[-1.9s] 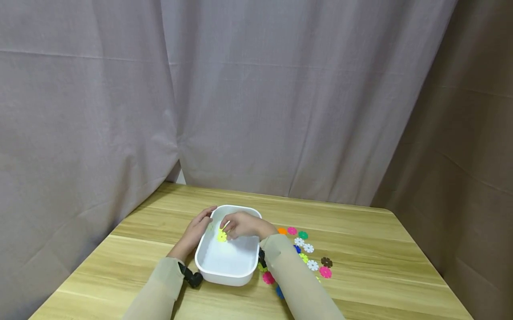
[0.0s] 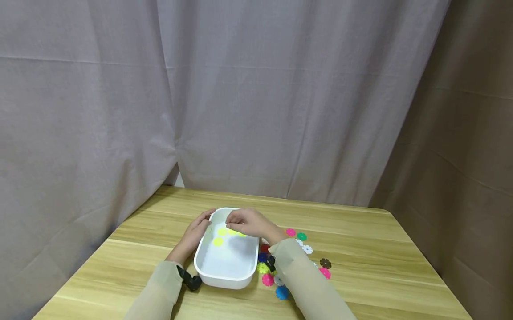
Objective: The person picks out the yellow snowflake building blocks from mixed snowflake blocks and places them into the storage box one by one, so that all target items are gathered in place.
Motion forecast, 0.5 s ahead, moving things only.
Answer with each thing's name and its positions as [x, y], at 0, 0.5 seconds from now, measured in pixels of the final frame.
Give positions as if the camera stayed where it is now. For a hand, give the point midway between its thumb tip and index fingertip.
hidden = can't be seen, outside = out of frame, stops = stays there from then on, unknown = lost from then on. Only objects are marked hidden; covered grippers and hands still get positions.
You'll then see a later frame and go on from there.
right hand: [236, 225] [257, 221]

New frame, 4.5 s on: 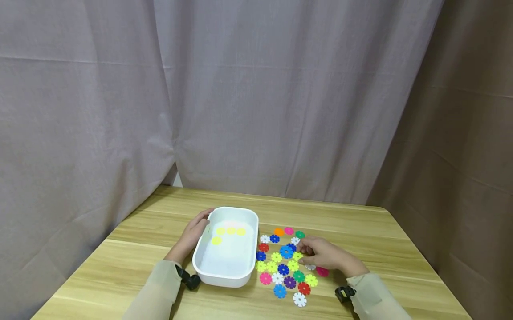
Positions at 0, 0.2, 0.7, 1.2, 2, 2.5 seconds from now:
yellow snowflake block: [297, 257] [297, 256] [298, 255] [296, 253] [278, 240] [267, 236]
right hand: [306, 256] [306, 256] [306, 254] [305, 251] [286, 238] [275, 234]

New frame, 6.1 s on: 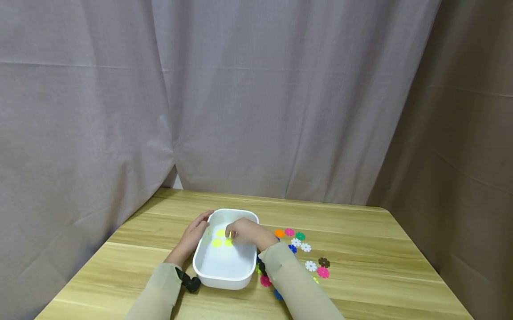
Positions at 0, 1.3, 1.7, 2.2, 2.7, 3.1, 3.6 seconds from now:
right hand: [239, 239] [236, 239] [236, 240] [235, 235] [237, 231] [249, 229] [261, 227]

